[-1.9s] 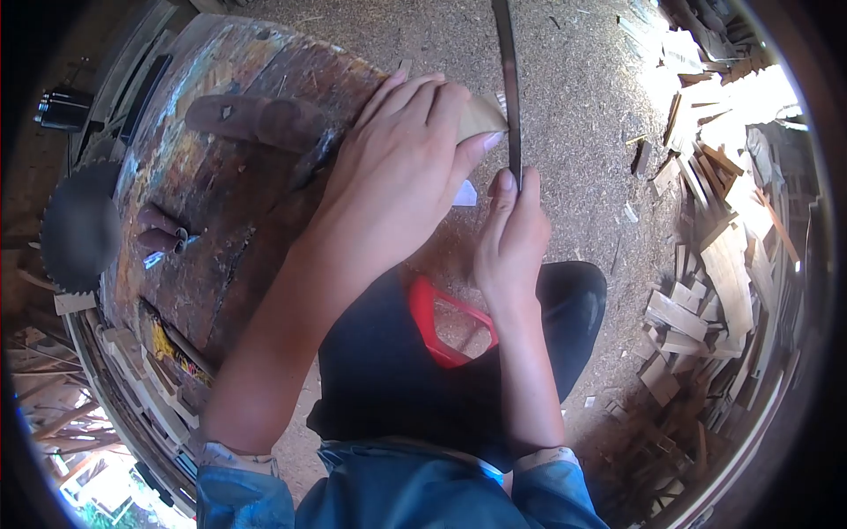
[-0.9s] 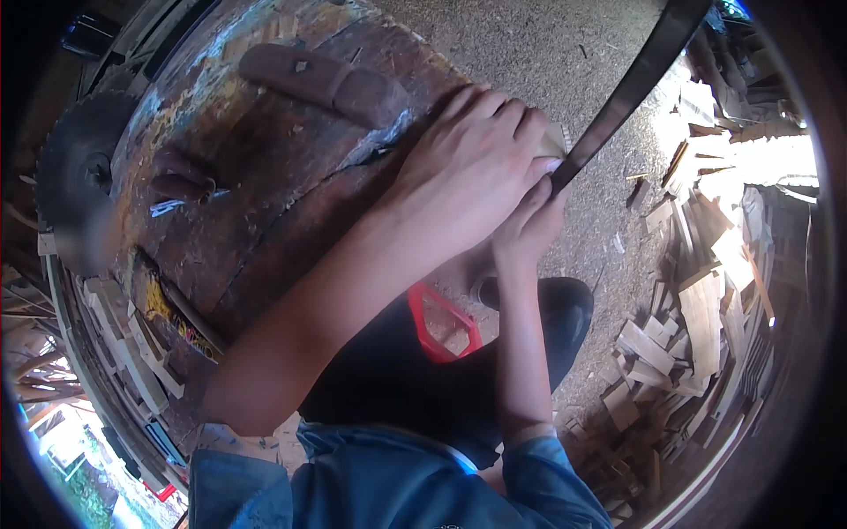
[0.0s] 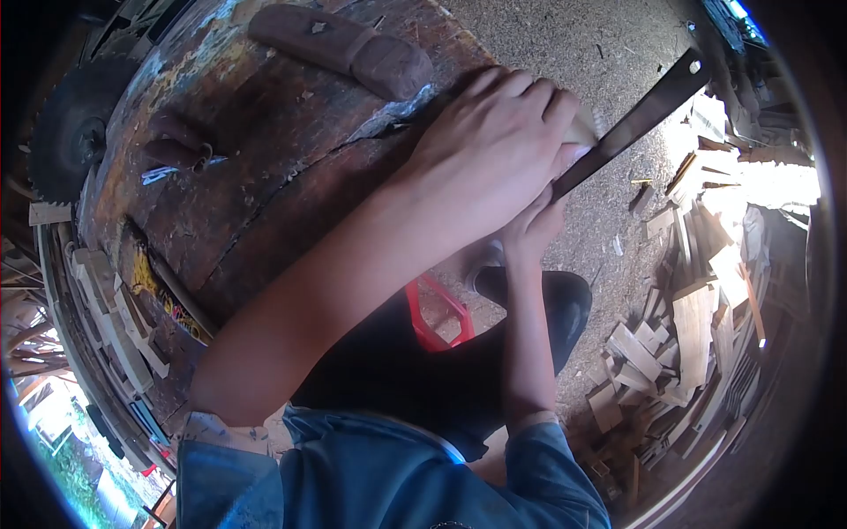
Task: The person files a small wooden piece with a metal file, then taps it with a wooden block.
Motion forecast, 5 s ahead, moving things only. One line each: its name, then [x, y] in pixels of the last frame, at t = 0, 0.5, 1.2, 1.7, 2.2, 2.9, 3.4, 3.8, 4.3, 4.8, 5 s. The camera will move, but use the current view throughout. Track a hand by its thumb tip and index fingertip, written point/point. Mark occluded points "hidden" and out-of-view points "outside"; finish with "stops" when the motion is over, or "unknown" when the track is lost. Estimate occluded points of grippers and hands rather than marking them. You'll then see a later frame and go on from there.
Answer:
long flat metal file: [629, 128] [624, 137] [629, 110] [588, 107] [601, 106] [596, 108] [615, 102] [600, 106] [610, 110] [627, 106] [626, 113]
small light wooden piece: [582, 128] [577, 137] [571, 130] [554, 117] [562, 125] [565, 130] [566, 130] [567, 128] [568, 133] stops
left hand: [575, 154]/[561, 111] [560, 161]/[560, 116] [516, 148]/[552, 109] [509, 152]/[538, 89] [511, 153]/[548, 98] [521, 156]/[558, 108] [530, 151]/[549, 110] [533, 145]/[552, 104] [534, 152]/[555, 107] [506, 162]/[551, 109] [533, 160]/[553, 104]
right hand: [546, 182]/[543, 174] [534, 189]/[535, 177] [543, 174]/[541, 172] [518, 184]/[513, 184] [529, 176]/[522, 176] [523, 178]/[520, 179] [537, 176]/[531, 170] [542, 182]/[538, 166] [544, 178]/[535, 166] [560, 169]/[550, 154] [546, 179]/[538, 165]

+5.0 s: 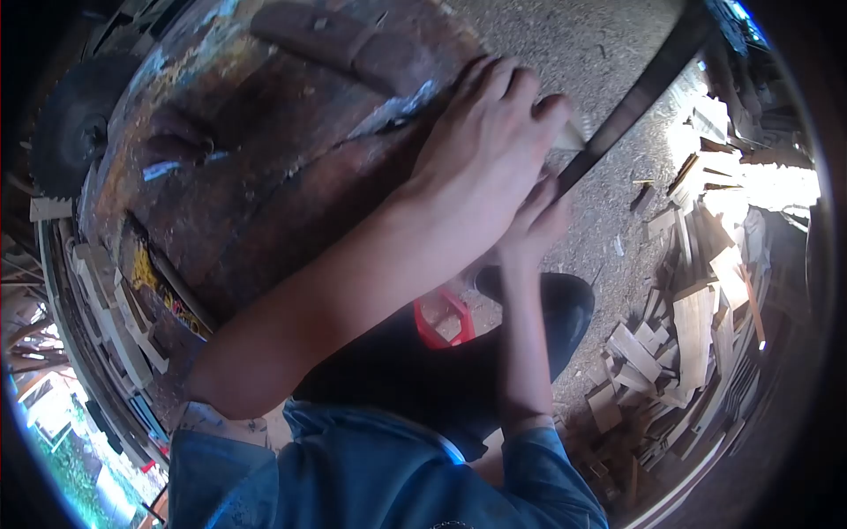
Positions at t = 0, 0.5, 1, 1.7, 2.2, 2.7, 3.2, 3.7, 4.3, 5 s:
long flat metal file: [627, 111] [603, 151] [634, 144] [657, 127] [611, 147] [611, 148] [663, 126] [643, 122] [665, 136] [629, 125]
small light wooden piece: [569, 132] [572, 134] [570, 136] [571, 136] [574, 134] [573, 137] [573, 139] [573, 136] [576, 155] [579, 148]
left hand: [533, 157]/[553, 101] [534, 157]/[551, 101] [526, 148]/[547, 99] [519, 135]/[547, 91] [514, 142]/[546, 99] [522, 147]/[555, 99] [527, 159]/[554, 108] [530, 158]/[553, 100] [545, 163]/[564, 119] [544, 151]/[569, 114]
right hand: [546, 177]/[538, 163] [526, 194]/[523, 182] [540, 167]/[531, 156] [541, 165]/[531, 158] [520, 180]/[515, 175] [533, 171]/[529, 163] [559, 159]/[549, 148] [545, 170]/[534, 167] [559, 176]/[548, 170] [573, 183]/[543, 188]

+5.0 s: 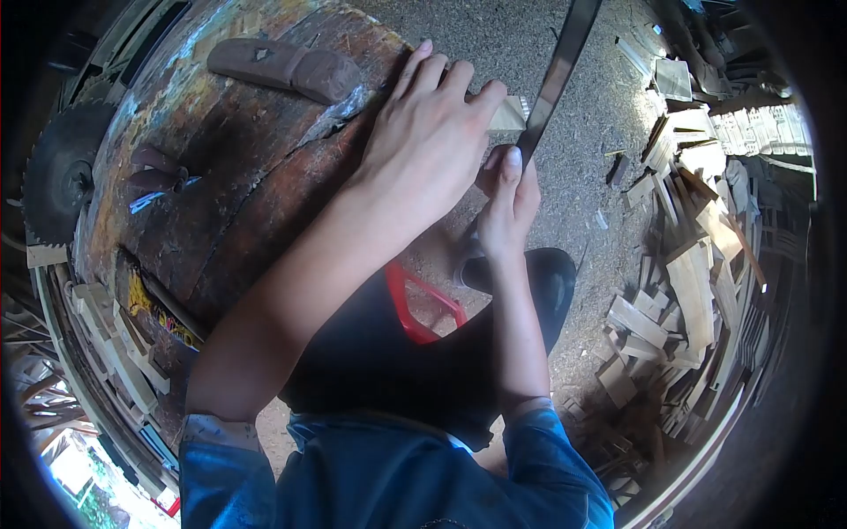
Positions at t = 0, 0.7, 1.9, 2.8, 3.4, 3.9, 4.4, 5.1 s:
long flat metal file: [553, 82] [590, 99] [364, 120] [214, 155] stops
small light wooden piece: [507, 114] [513, 104] hidden [106, 239] [278, 184] [289, 175] stops
dark brown wooden block: [285, 69] [285, 69] [285, 69] [285, 69] [285, 69] [285, 69] [266, 19] [613, 198]
small chisel with round wooden handle: [164, 302] [164, 302] hidden [157, 302] [385, 312] [240, 123] [233, 99] [353, 110]
right hand: [514, 150]/[489, 162] [541, 172]/[518, 175] [331, 208]/[350, 152] [166, 331]/[166, 306] [400, 338]/[425, 319] [131, 154]/[208, 64] [291, 67]/[318, 21] [621, 228]/[607, 205]

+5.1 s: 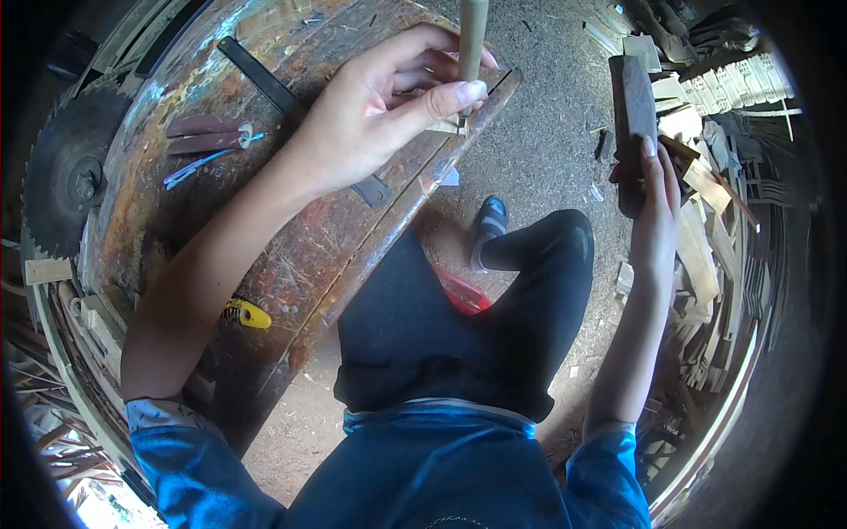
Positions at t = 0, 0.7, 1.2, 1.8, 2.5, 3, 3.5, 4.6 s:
dark brown wooden block: [634, 130] [606, 150] [607, 156] [606, 156] [604, 155] [636, 97] hidden outside
small chisel with round wooden handle: [470, 53] [476, 54] [488, 58] [484, 53] [478, 52] [482, 51] [485, 51] [473, 51]
left hand: [471, 100]/[481, 65] [485, 109]/[510, 56] [487, 111]/[514, 76] [483, 104]/[510, 66] [477, 101]/[502, 65] [473, 103]/[505, 80] [469, 104]/[500, 73] [466, 101]/[495, 77]
right hand: [647, 145]/[629, 139] [627, 160]/[601, 170] [628, 168]/[605, 169] [627, 169]/[603, 169] [625, 170]/[602, 170] [659, 127]/[644, 121] unknown

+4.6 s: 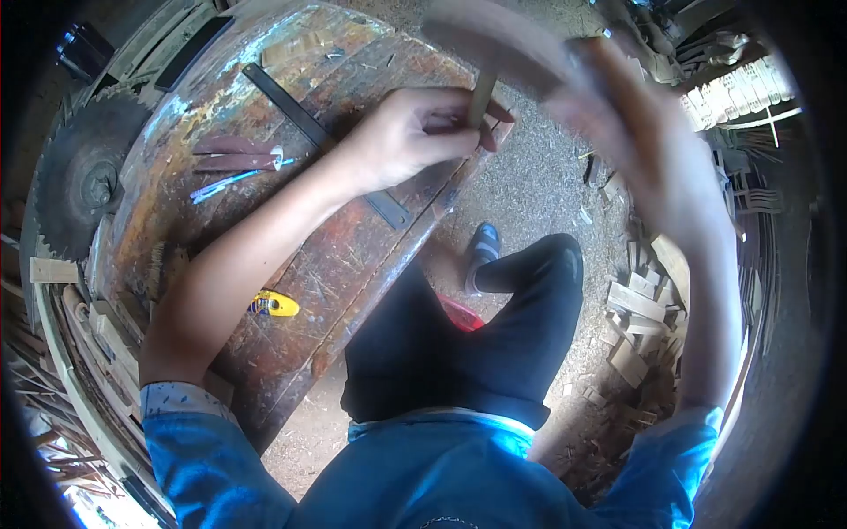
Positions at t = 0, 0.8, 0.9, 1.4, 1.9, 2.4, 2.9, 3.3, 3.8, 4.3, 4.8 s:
dark brown wooden block: [527, 56] [661, 50] [654, 62] [626, 84] [611, 83] [666, 82] [672, 68] [536, 54] [643, 60] [608, 81] [622, 62]
small chisel with round wooden handle: [482, 99] [466, 85] [457, 81] [469, 90] [469, 89] [484, 96] [484, 98] [482, 101] [449, 70] [472, 80] [481, 86]
left hand: [476, 142]/[499, 121] [470, 127]/[496, 110] [466, 115]/[492, 96] [475, 124]/[498, 102] [477, 128]/[497, 104] [478, 136]/[499, 118] [482, 139]/[501, 122] [480, 141]/[498, 128] [476, 99]/[490, 99] [485, 117]/[494, 105] [489, 127]/[496, 116]
right hand: [581, 96]/[576, 48] [680, 57]/[679, 18] [669, 75]/[655, 38] [639, 95]/[641, 66] [622, 102]/[618, 66] [680, 72]/[646, 29] [599, 10]/[614, 10] [566, 96]/[578, 29] [658, 72]/[654, 31] [615, 104]/[627, 68] [740, 49]/outside

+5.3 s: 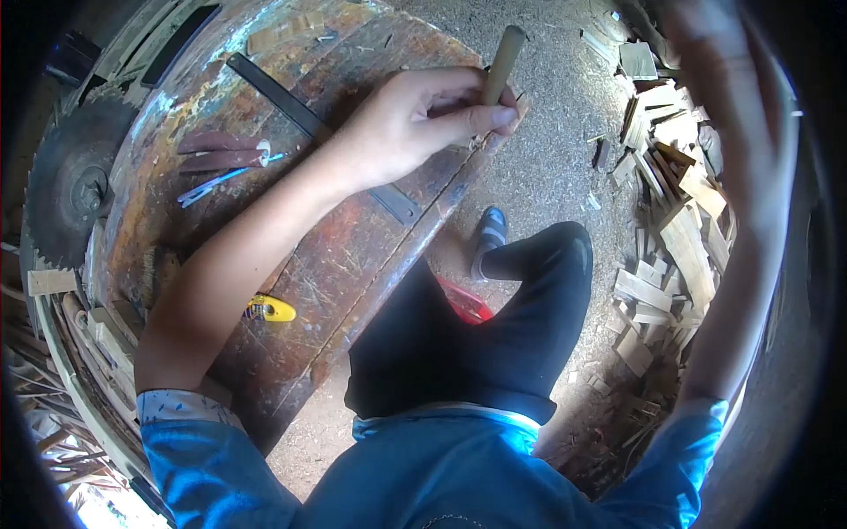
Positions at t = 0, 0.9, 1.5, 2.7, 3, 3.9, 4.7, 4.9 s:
dark brown wooden block: [695, 26] [673, 41] [581, 40] [673, 52] [561, 39] [693, 53] [549, 39] [590, 20]
right hand: [657, 33]/outside [669, 71]/outside [622, 83]/[620, 20] [708, 81]/[713, 32] [650, 84]/[642, 38] [717, 78]/[713, 29] [587, 85]/[593, 16] [648, 36]/outside

